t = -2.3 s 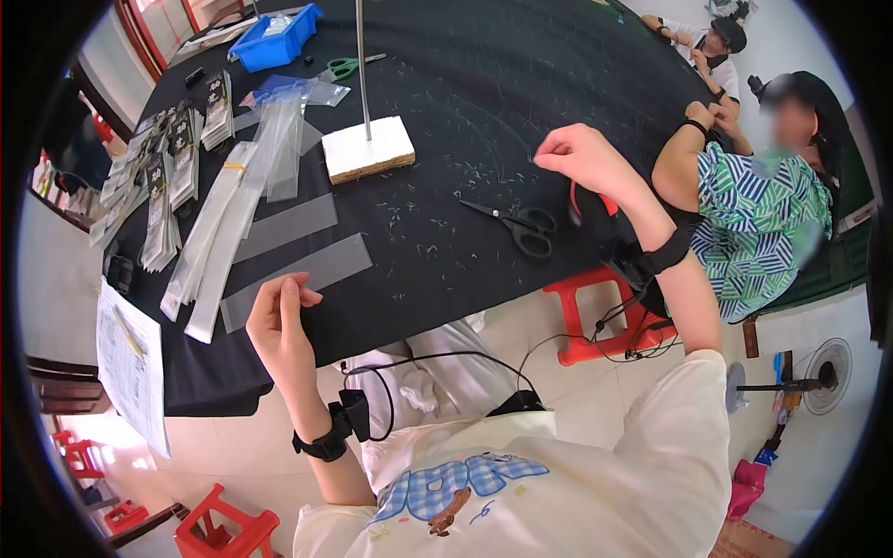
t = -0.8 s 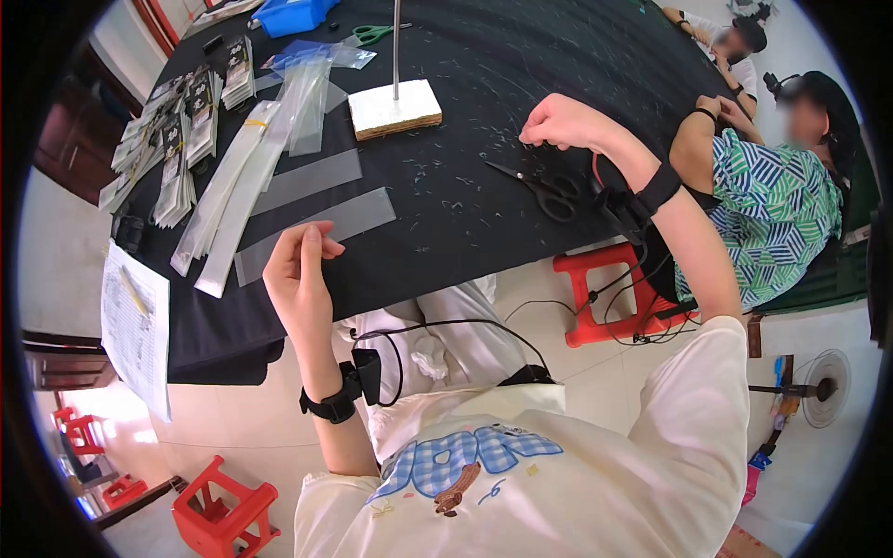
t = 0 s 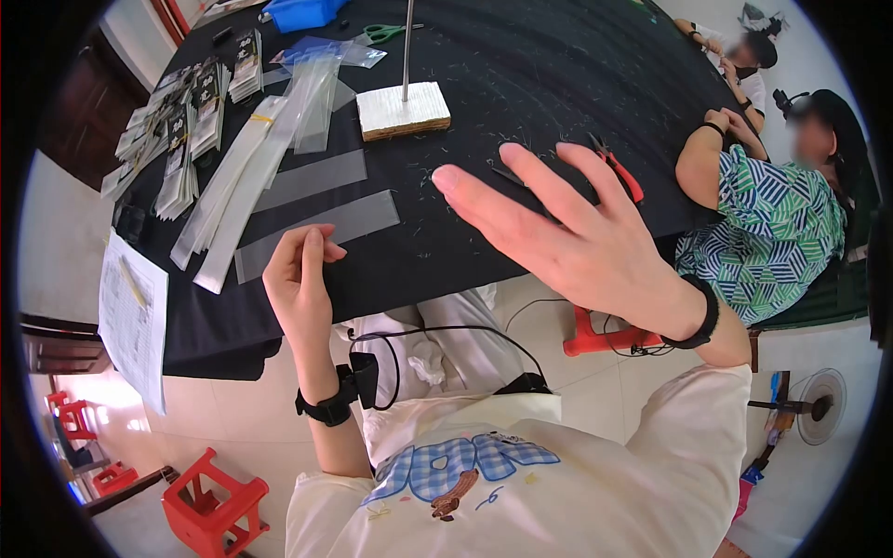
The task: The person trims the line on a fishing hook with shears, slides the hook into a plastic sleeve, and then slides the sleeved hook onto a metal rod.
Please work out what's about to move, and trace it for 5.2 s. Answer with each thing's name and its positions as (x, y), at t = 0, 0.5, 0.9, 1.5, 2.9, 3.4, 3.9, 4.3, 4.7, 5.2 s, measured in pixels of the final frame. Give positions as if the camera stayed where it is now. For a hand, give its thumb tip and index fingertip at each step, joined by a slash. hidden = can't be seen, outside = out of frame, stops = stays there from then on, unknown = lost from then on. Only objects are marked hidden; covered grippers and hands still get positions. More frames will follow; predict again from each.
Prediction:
fishing hook with thin green line: hidden hidden (416, 259) (464, 217) (450, 183) (439, 188) (436, 183) (443, 177) (426, 161) (383, 205)
left hand: (314, 230)/(331, 230) (383, 285)/(388, 249) (466, 268)/(451, 272) (468, 235)/(464, 244) (440, 183)/(442, 179) (429, 187)/(433, 183) (421, 187)/(430, 189) (410, 170)/(423, 176) (405, 161)/(420, 158) (359, 210)/(373, 203)
right hand: (507, 213)/(466, 190) (502, 251)/(447, 241) (537, 275)/(521, 254) (530, 107)/(533, 102) (468, 192)/(467, 188) (449, 190)/(448, 193) (448, 176)/(443, 179) (483, 124)/(469, 124) (545, 145)/(536, 136) (473, 210)/(464, 191)

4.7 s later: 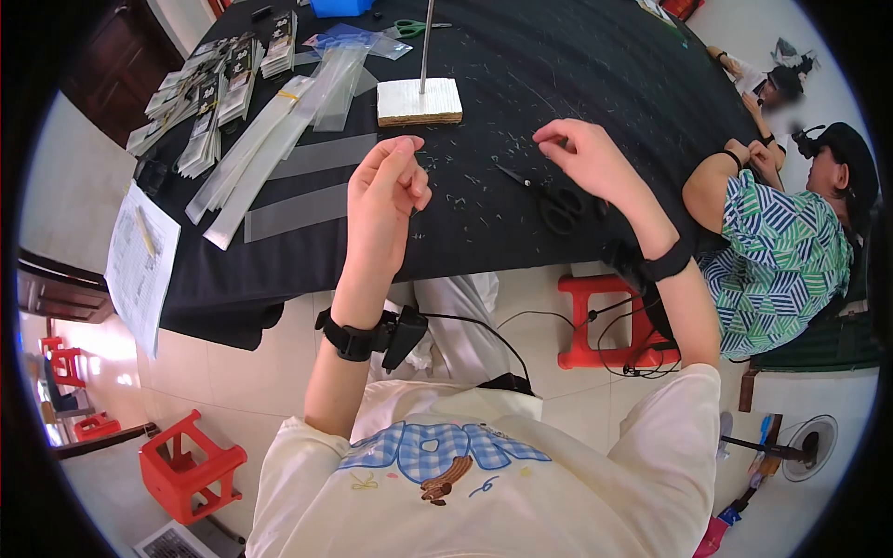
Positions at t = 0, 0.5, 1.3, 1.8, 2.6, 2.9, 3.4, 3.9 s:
fishing hook with thin green line: (426, 145) (382, 179) (396, 180) (408, 170) (372, 205) (354, 225) (339, 242) (335, 251)
left hand: (406, 143)/(421, 142) (359, 181)/(373, 178) (352, 209)/(359, 212) (349, 212)/(355, 215) (361, 226)/(353, 188) (309, 239)/(319, 235) (278, 263)/(292, 258) (268, 267)/(282, 263)
right hand: (546, 145)/(540, 136) (466, 196)/(460, 178) (441, 162)/(440, 158) (466, 137)/(468, 133) (382, 202)/(386, 196) (386, 208)/(391, 200) (381, 219)/(381, 213) (393, 238)/(391, 230)

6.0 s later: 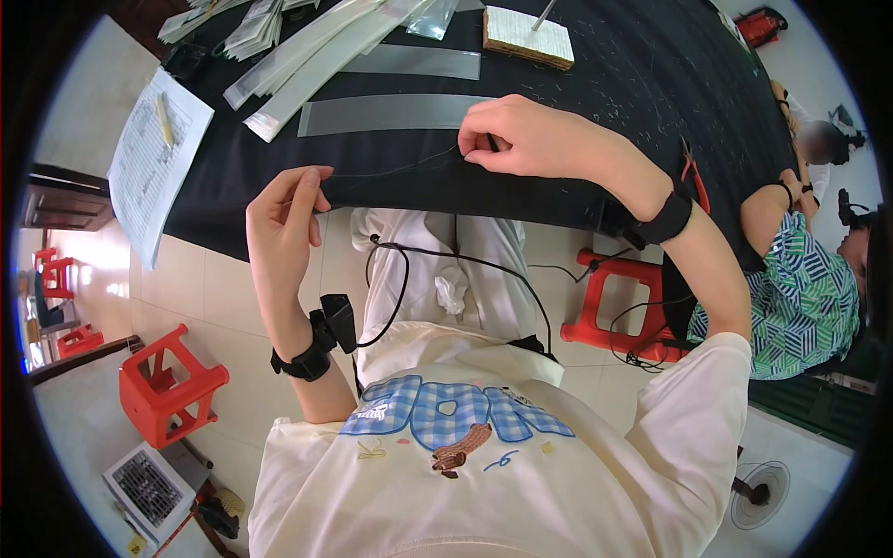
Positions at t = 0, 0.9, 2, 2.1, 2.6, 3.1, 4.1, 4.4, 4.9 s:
fishing hook with thin green line: (402, 169) (391, 170) (382, 166) (381, 166) (407, 144) (495, 115) (540, 154) (513, 150) (501, 145)
right hand: (478, 157)/(480, 152) (449, 145)/(450, 141) (458, 138)/(454, 130) (455, 143)/(451, 132) (435, 138)/(436, 132) (495, 113)/(489, 111) (575, 151)/(572, 148) (556, 149)/(551, 141) (582, 142)/(577, 130)

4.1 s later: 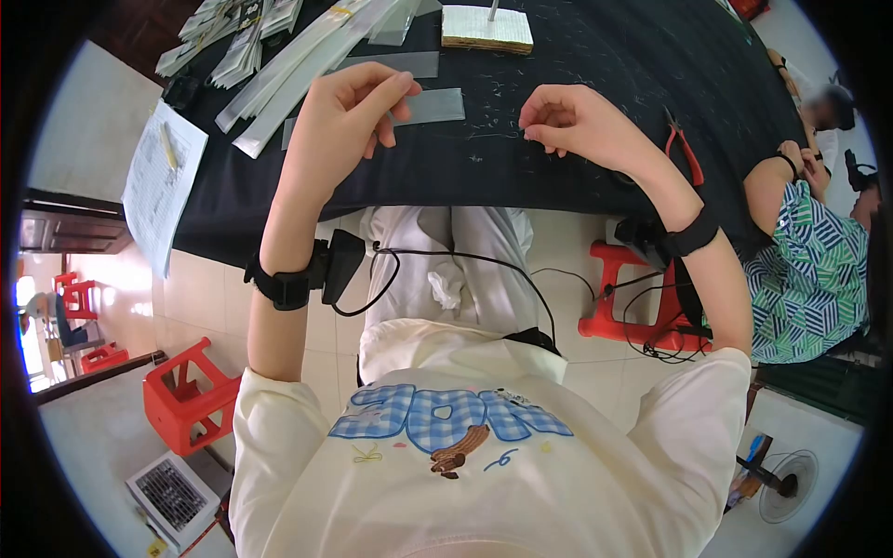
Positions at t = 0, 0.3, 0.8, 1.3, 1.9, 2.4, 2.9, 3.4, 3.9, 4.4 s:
fishing hook with thin green line: (481, 135) (459, 136) (449, 133) (437, 133) (431, 135) (433, 128) (479, 132) (483, 130) (484, 130) (500, 109)
left hand: (407, 80)/(416, 96) (385, 98)/(397, 112) (368, 119)/(376, 126) (364, 134)/(364, 128) (368, 152)/(369, 141) (376, 133)/(376, 110) (462, 135)/(468, 124) (474, 133)/(475, 121) (473, 132)/(473, 127) (484, 115)/(486, 106)
right hand: (531, 129)/(530, 127) (513, 131)/(509, 124) (537, 119)/(531, 109) (509, 144)/(510, 137) (499, 152)/(501, 144) (510, 127)/(512, 117) (526, 135)/(525, 128) (532, 129)/(528, 124) (541, 120)/(537, 118) (510, 115)/(498, 116)

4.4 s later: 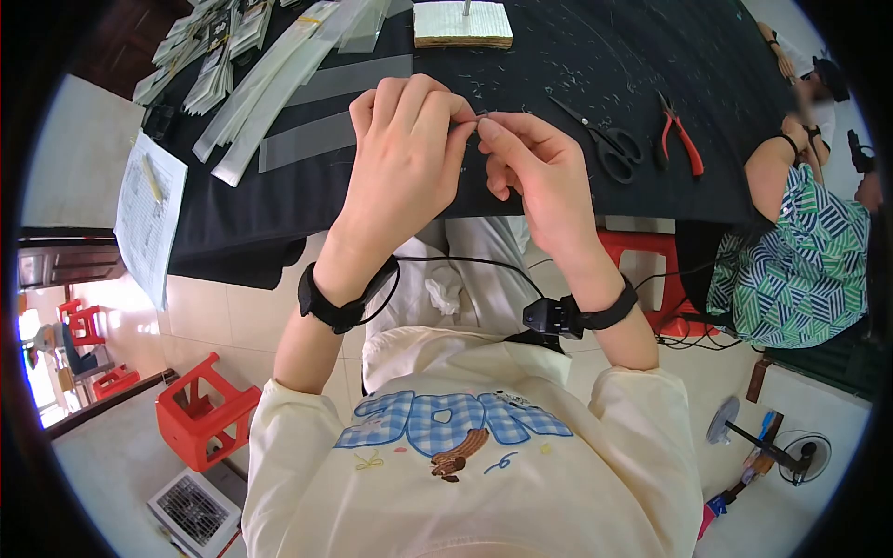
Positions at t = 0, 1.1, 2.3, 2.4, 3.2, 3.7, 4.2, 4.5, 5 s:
fishing hook with thin green line: (479, 119) (510, 97) (526, 85) (529, 84) (488, 97) (473, 153) (543, 151) (539, 158) (518, 151)
left hand: (461, 126)/(462, 117) (449, 131)/(466, 132) (416, 132)/(430, 154) (416, 128)/(432, 149) (340, 112)/(354, 56) (330, 92)/(348, 56) (509, 173)/(531, 147) (505, 166)/(519, 151) (488, 163)/(496, 154)
right hand: (489, 126)/(477, 126) (561, 83)/(543, 78) (614, 59)/(598, 55) (624, 60)/(607, 56) (559, 86)/(549, 89) (535, 181)/(525, 177) (561, 155)/(549, 155) (554, 161)/(546, 167) (536, 145)/(528, 163)

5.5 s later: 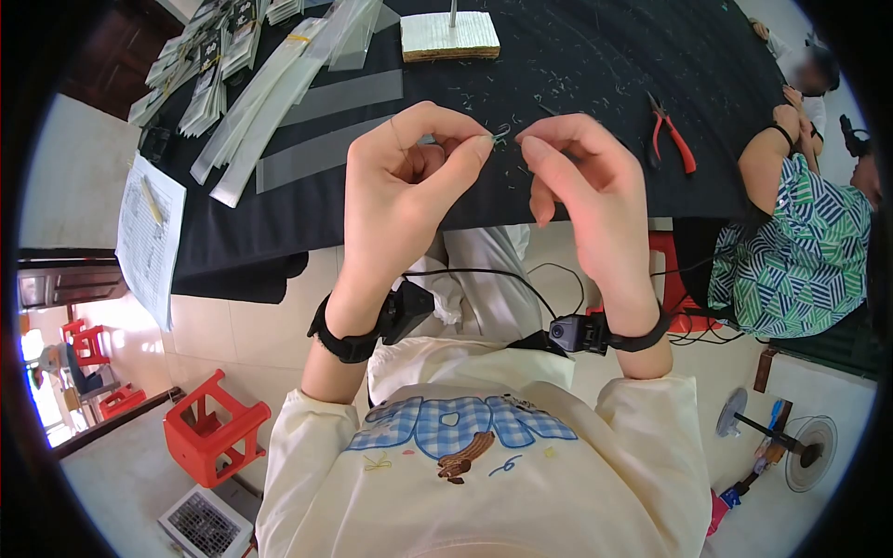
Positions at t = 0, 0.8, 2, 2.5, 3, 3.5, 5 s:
fishing hook with thin green line: (500, 137) (505, 166) (501, 166) (499, 173) (500, 173) (494, 166) (501, 181)
left hand: (480, 145)/(480, 142) (487, 172)/(493, 169) (483, 171)/(485, 171) (482, 181)/(482, 185) (482, 180)/(477, 184) (473, 175)/(475, 181) (485, 195)/(477, 197)
right hand: (530, 151)/(522, 145) (532, 169)/(526, 156) (515, 184)/(528, 170) (516, 191)/(521, 174) (520, 194)/(526, 172) (510, 188)/(517, 170) (528, 188)/(519, 176)

